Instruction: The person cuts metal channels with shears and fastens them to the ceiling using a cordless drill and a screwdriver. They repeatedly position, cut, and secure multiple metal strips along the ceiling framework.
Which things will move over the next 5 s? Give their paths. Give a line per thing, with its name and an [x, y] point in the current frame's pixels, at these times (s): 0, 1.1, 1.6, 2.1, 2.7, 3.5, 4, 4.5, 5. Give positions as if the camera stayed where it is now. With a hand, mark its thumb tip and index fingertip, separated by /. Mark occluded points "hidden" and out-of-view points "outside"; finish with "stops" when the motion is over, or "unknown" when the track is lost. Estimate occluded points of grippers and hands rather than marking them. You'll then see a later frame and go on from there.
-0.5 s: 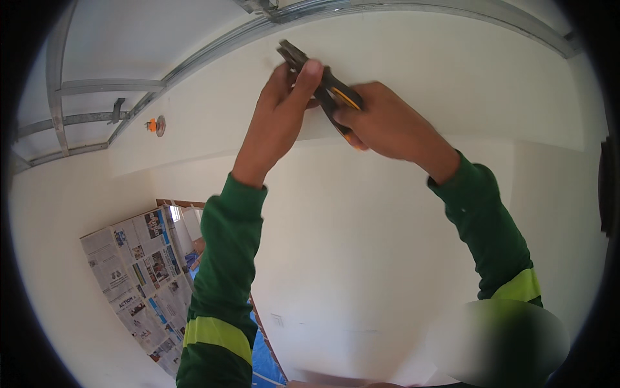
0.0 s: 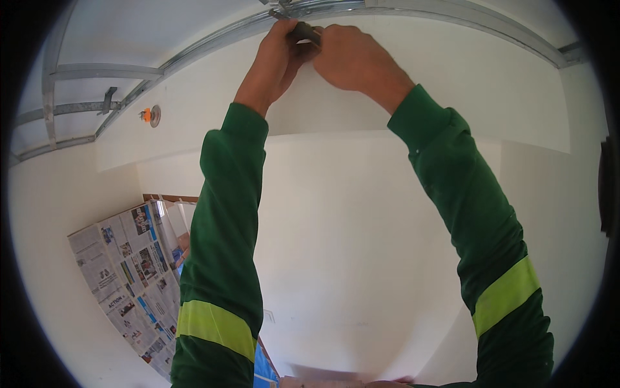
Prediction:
black and orange pliers: [303, 32] [316, 20] [331, 16] [334, 18] [313, 15] [336, 63] [331, 317] [353, 366] outside
left hand: [291, 19]/[316, 28] [298, 16]/[320, 20] [303, 6]/[322, 14] [295, 8]/[314, 8] [287, 9]/[303, 8] [314, 56]/[336, 61] [315, 327]/[318, 322] outside outside
right hand: [322, 59]/[328, 53] [337, 38]/[342, 30] [322, 10]/[333, 30] [319, 15]/[339, 34] [347, 12]/outside [374, 90]/[368, 52] [333, 337]/[332, 329] [352, 369]/[359, 373] outside

